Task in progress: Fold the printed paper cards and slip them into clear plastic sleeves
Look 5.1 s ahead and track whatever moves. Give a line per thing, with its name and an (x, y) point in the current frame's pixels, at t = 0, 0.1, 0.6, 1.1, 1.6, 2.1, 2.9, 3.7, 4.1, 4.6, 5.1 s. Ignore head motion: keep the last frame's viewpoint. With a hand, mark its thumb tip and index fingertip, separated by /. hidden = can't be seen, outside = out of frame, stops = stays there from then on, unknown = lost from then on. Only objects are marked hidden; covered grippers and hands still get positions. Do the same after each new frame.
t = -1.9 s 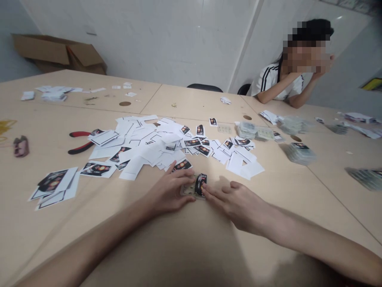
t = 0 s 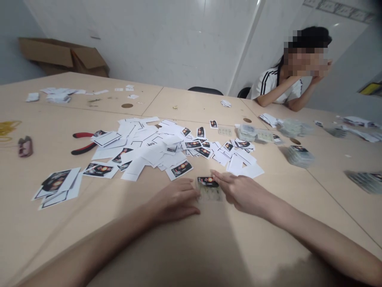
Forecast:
clear plastic case with printed label: (209, 189) (208, 190) (199, 196) (201, 195) stops
left hand: (199, 212)/(200, 201) (201, 211)/(201, 199) (198, 212)/(198, 173) (198, 211)/(199, 177) (198, 211)/(200, 177) (199, 212)/(200, 180) (203, 214)/(200, 175) (199, 213)/(199, 169) stops
right hand: (235, 192)/(212, 176) (233, 189)/(209, 177) (229, 197)/(204, 179) (234, 210)/(208, 185) (237, 207)/(209, 181) (246, 229)/(213, 203) (223, 192)/(201, 184) (220, 203)/(200, 193) (220, 200)/(198, 191) (229, 211)/(200, 200) (237, 222)/(204, 218)

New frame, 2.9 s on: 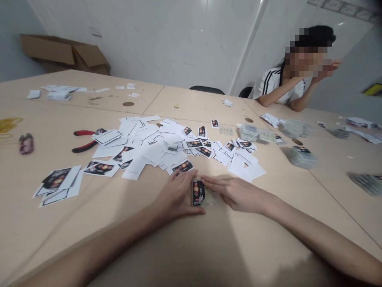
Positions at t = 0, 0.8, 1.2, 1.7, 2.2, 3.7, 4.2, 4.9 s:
clear plastic case with printed label: (204, 194) (203, 194) (203, 194) (204, 195) (204, 193) (201, 187) (206, 186) (204, 188)
left hand: (204, 214)/(201, 174) (200, 213)/(200, 169) (200, 213)/(201, 169) (201, 215)/(201, 172) (200, 218)/(199, 171) (200, 206)/(208, 189) (203, 217)/(209, 204) (202, 203)/(205, 189)
right hand: (224, 192)/(202, 183) (221, 203)/(200, 192) (221, 200)/(199, 190) (230, 211)/(201, 200) (239, 223)/(205, 218) (243, 203)/(212, 194) (234, 194)/(210, 182) (236, 215)/(206, 195)

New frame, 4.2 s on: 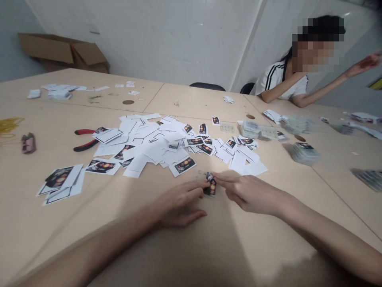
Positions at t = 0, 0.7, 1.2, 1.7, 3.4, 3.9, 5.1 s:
clear plastic case with printed label: (207, 183) (205, 185) (204, 186) (211, 184) (212, 198) stops
left hand: (204, 213)/(210, 200) (203, 200)/(206, 186) (203, 203)/(207, 186) (209, 223)/(210, 207) (205, 219)/(207, 182) stops
right hand: (235, 191)/(211, 179) (237, 211)/(207, 192) (235, 215)/(211, 193) (231, 192)/(212, 174) (228, 209)/(202, 196) (224, 212)/(198, 203) (238, 247)/(207, 214)

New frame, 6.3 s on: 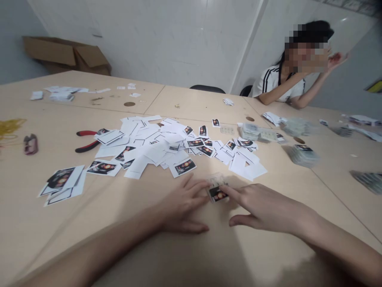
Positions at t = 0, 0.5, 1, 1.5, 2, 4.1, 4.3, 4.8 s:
clear plastic case with printed label: (218, 189) (207, 194) (206, 194) (215, 192) (207, 183) hidden (354, 174) (358, 174)
left hand: (207, 232)/(215, 200) (203, 207)/(210, 183) (204, 209)/(207, 190) (207, 221)/(209, 206) (192, 187)/(201, 179) (192, 185)/(197, 177) stops
right hand: (231, 223)/(221, 194) (235, 228)/(213, 195) (225, 277)/(203, 209) (223, 220)/(214, 187) (209, 197)/(209, 177) unknown

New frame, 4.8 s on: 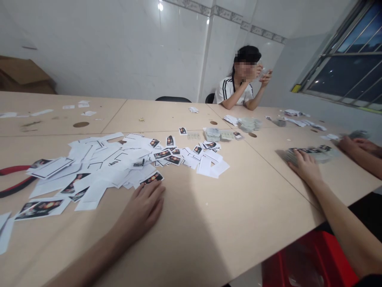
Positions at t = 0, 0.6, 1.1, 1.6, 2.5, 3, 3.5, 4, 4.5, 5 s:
clear plastic case without label: (193, 136) (193, 136) (191, 140) (189, 138) (165, 184) (169, 186) (168, 192) (168, 199) (164, 203) (163, 201)
left hand: (162, 201)/(167, 190) (161, 202)/(167, 190) (160, 205)/(167, 196) (160, 207)/(166, 196) (167, 206)/(161, 180) (167, 206)/(162, 181) (167, 207)/(162, 189) (165, 202)/(164, 187) (152, 193)/(152, 185) (147, 192)/(153, 182)
right hand: (291, 161)/(296, 149) (232, 152)/(230, 141) (187, 142)/(189, 134) (195, 145)/(189, 132) (178, 184)/(178, 171) (179, 184)/(175, 169) (179, 186)/(173, 174) (181, 193)/(172, 184) (176, 206)/(168, 200) (179, 192)/(173, 188)

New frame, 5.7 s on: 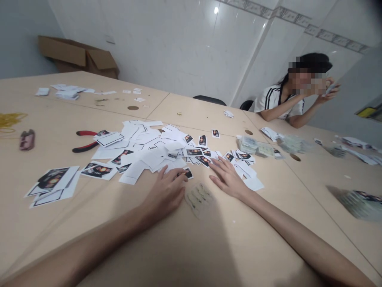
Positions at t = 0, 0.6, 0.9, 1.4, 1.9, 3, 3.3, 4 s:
printed picture card: hidden hidden (208, 151) (220, 145) (192, 176) (192, 193) stops
left hand: (180, 187)/(188, 184) (182, 189)/(188, 188) (181, 190)/(188, 188) (182, 191)/(188, 190) (188, 195)/(199, 186) (190, 197)/(193, 200) (191, 194)/(191, 198) (191, 193)/(189, 200)
right hand: (212, 178)/(208, 165) (214, 165)/(211, 156) (209, 156)/(208, 148) (228, 145)/(231, 135) (205, 175)/(209, 162) (200, 200)/(196, 192) (201, 198)/(196, 188) (200, 198)/(196, 188)

